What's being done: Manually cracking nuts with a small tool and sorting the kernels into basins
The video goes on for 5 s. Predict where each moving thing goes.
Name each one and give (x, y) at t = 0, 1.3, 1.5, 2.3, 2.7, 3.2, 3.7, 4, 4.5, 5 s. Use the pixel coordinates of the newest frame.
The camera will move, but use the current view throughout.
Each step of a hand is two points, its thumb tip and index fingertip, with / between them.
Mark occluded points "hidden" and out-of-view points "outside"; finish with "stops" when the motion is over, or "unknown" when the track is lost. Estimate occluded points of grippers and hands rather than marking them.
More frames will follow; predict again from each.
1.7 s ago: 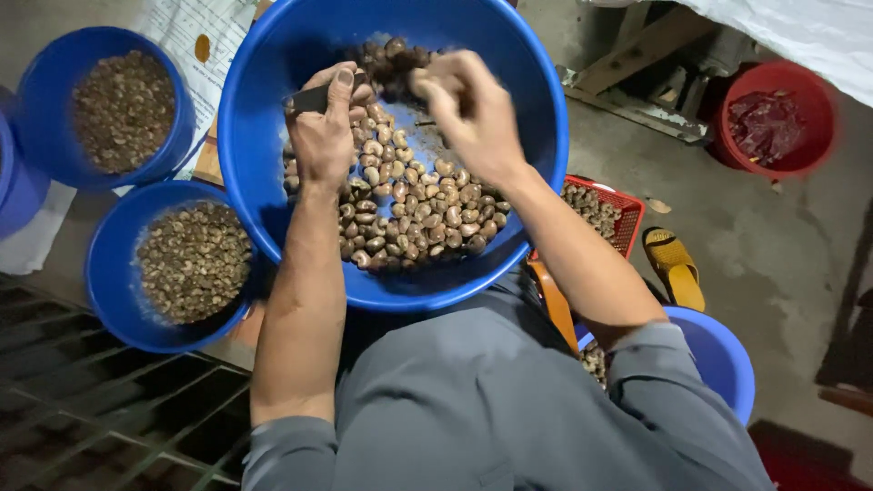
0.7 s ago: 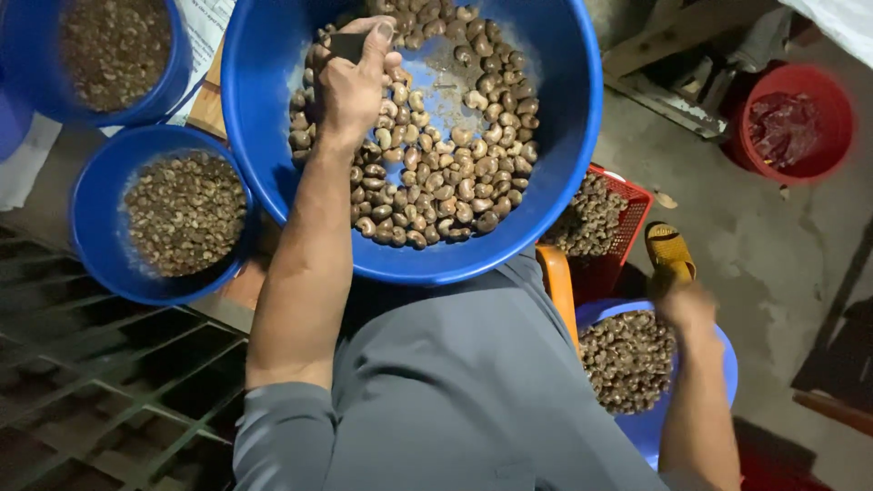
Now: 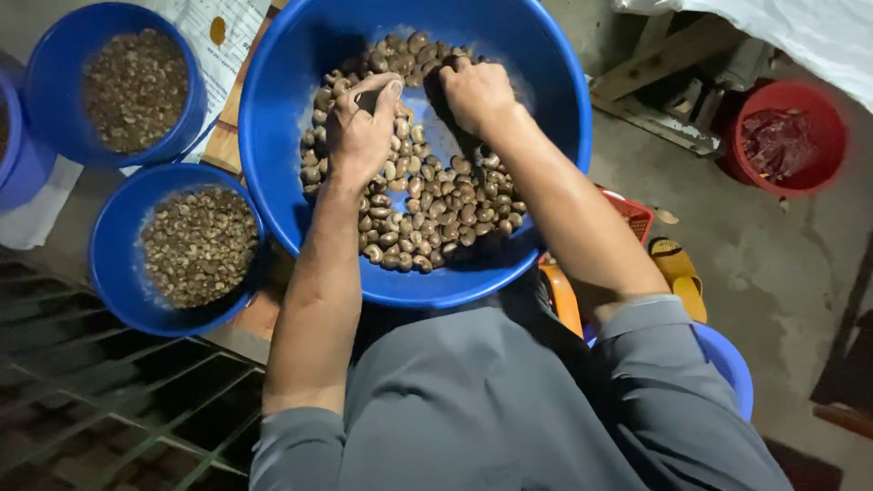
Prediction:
small dark metal blade: (367, 100) (359, 91) (355, 91) (360, 92) (356, 91) (346, 89) (340, 88) (356, 89) (369, 86) (377, 94)
brown cashew nut: hidden (412, 73) (411, 70) (415, 75) (407, 77) (405, 63) (443, 78) hidden hidden hidden
left hand: (393, 84)/(398, 79) (400, 67)/(403, 58) (397, 67)/(404, 57) (404, 72)/(407, 58) (394, 67)/(399, 56) (387, 61)/(394, 51) (383, 64)/(392, 51) (390, 73)/(396, 57) (401, 74)/(409, 65) (408, 80)/(414, 70)
right hand: (457, 91)/(449, 78) (406, 82)/(422, 69) (403, 79)/(403, 59) (410, 82)/(431, 80) (406, 78)/(417, 90) (414, 65)/(422, 89) (449, 68)/(455, 56) (637, 195)/(641, 195) (632, 354)/(650, 354) (500, 129)/(496, 112)

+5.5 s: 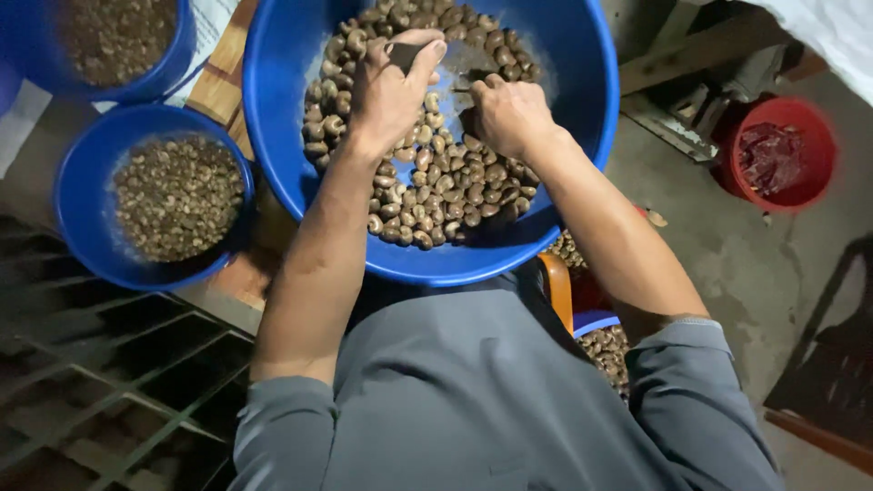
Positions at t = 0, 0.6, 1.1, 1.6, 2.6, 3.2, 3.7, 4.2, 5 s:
small dark metal blade: (405, 55) (371, 46) (367, 43) (364, 43) (367, 42) (373, 45) (372, 45) (377, 47) (349, 122)
brown cashew nut: hidden (426, 32) (437, 27) (434, 26) (442, 24) (444, 27) (440, 35) (446, 37) hidden
left hand: (438, 43)/(443, 34) (410, 19)/(414, 10) (419, 19)/(430, 11) (413, 18)/(423, 3) (417, 21)/(426, 5) (423, 23)/(432, 11) (420, 23)/(429, 10) (426, 28)/(436, 15) (406, 108)/(417, 105)
right hand: (472, 113)/(480, 96) (431, 28)/(425, 16) (438, 33)/(439, 20) (440, 34)/(444, 24) (440, 39)/(446, 33) (441, 34)/(424, 12) (437, 45)/(430, 5) (444, 38)/(434, 15) (640, 301)/(638, 306)

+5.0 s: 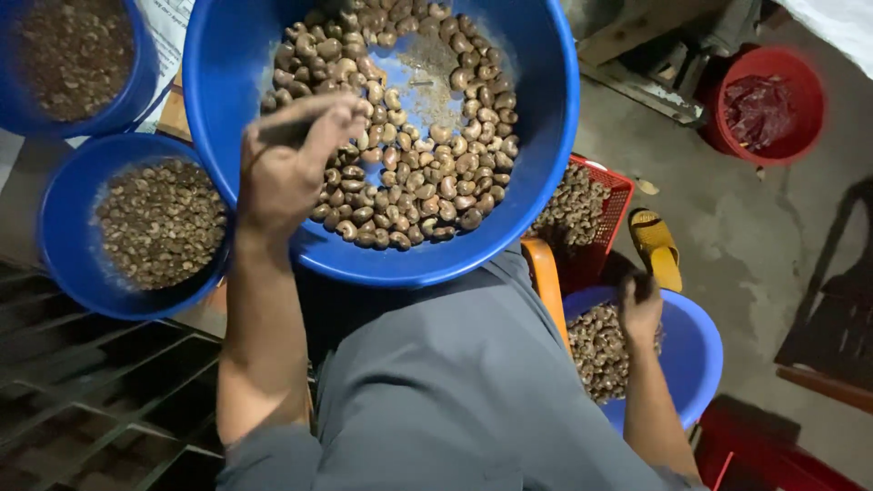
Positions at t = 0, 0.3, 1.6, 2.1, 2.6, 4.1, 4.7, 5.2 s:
small dark metal blade: (286, 132) (272, 193) (276, 201) (274, 200) (259, 169) (275, 163) (256, 164) (260, 181)
brown cashew nut: hidden hidden hidden hidden hidden hidden (339, 107) (332, 132)
left hand: (342, 111)/(357, 105) (323, 161)/(331, 152) (321, 167)/(328, 158) (317, 166)/(328, 157) (310, 139)/(322, 132) (324, 139)/(330, 131) (297, 127)/(316, 109) (308, 149)/(322, 129)
right hand: (631, 274)/(630, 279) (609, 329)/(616, 323) outside unknown

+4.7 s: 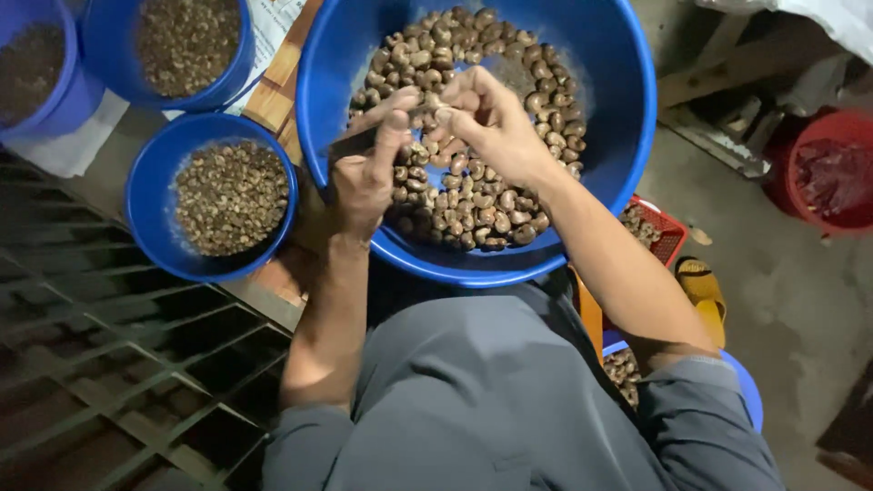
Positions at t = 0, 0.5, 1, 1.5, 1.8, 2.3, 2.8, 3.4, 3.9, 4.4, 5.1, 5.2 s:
small dark metal blade: (355, 143) (355, 159) (365, 164) (357, 162) (360, 165) (362, 163) (394, 166) (401, 165) (398, 163) (373, 158) (368, 158) (363, 155)
brown cashew nut: (431, 105) (424, 126) (428, 141) (418, 140) (426, 132) hidden hidden hidden hidden hidden hidden hidden
left hand: (398, 115)/(414, 103) (403, 137)/(417, 121) (411, 144)/(422, 132) (406, 140)/(417, 124) (401, 136)/(415, 124) (414, 134)/(425, 121) (440, 151)/(447, 147) (439, 151)/(449, 143) (427, 150)/(434, 137) (412, 134)/(423, 122) stops
right hand: (443, 115)/(445, 106) (428, 138)/(421, 108) (424, 153)/(443, 130) (424, 143)/(416, 115) (432, 130)/(420, 113) (461, 129)/(452, 108) (675, 288)/(676, 293) (702, 207)/(714, 199) (491, 141)/(468, 117) (441, 127)/(434, 116) (435, 142)/(431, 111) (433, 144)/(428, 113)

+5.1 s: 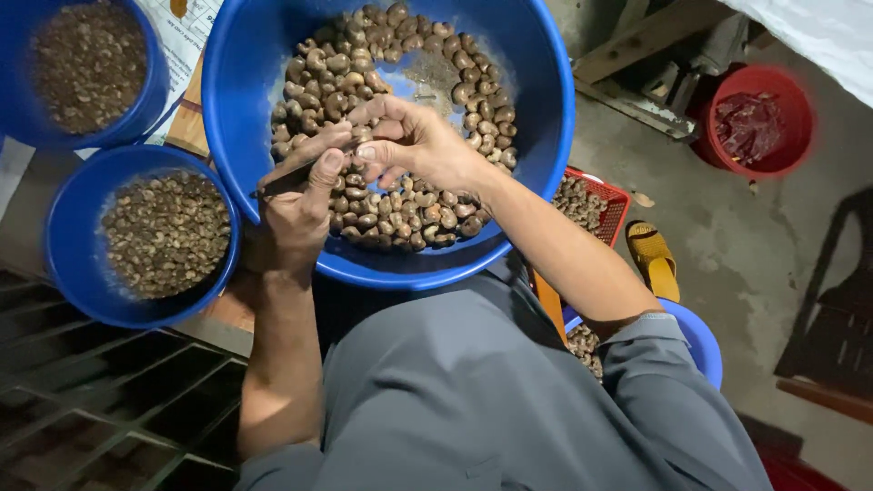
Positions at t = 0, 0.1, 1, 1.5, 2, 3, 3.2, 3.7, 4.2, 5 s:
small dark metal blade: (286, 181) (280, 179) (287, 182) (293, 180) (283, 182) (312, 180) (314, 182) (292, 177) (285, 178) (295, 187)
left hand: (331, 149)/(341, 135) (327, 147)/(338, 132) (338, 151)/(347, 137) (339, 146)/(347, 134) (330, 146)/(339, 131) (364, 158)/(372, 152) (365, 158)/(371, 151) (333, 148)/(347, 136) (321, 149)/(337, 138) (338, 158)/(352, 140)
right hand: (359, 154)/(351, 122) (357, 156)/(348, 124) (355, 169)/(372, 142) (351, 168)/(377, 148) (354, 158)/(346, 133) (629, 274)/(638, 275) (620, 321)/(636, 325) (569, 135)/(574, 119) (385, 105)/(367, 78) (368, 161)/(379, 138)

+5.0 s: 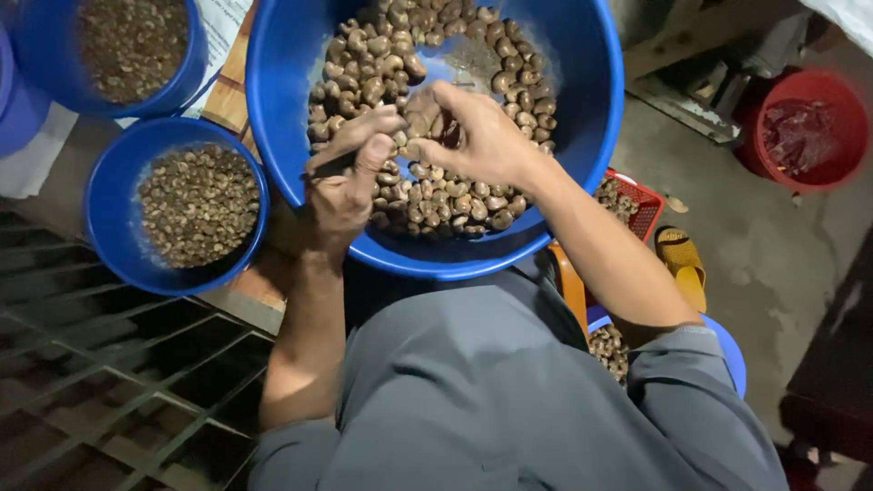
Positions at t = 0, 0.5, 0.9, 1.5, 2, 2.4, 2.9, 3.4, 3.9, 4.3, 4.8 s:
small dark metal blade: (336, 165) (351, 168) (340, 161) (331, 159) (333, 157) (336, 161) (325, 163) (352, 164) (360, 165) (361, 166) (352, 160)
brown cashew nut: (402, 140) (412, 139) (408, 139) (403, 139) (402, 140) (405, 137) (407, 117) hidden hidden hidden hidden
left hand: (380, 139)/(395, 122) (397, 149)/(407, 133) (389, 142)/(401, 130) (382, 138)/(394, 126) (385, 138)/(397, 125) (382, 138)/(394, 125) (372, 138)/(391, 124) (403, 139)/(411, 133) (411, 145)/(418, 140) (411, 143)/(418, 139) (404, 142)/(414, 135)
right hand: (408, 144)/(420, 121) (404, 154)/(433, 137) (405, 153)/(413, 120) (399, 157)/(414, 126) (400, 156)/(411, 118) (405, 152)/(410, 114) (411, 136)/(403, 106) (495, 134)/(490, 100) (691, 266)/(692, 274) (647, 327)/(660, 340) (681, 139)/(692, 127)

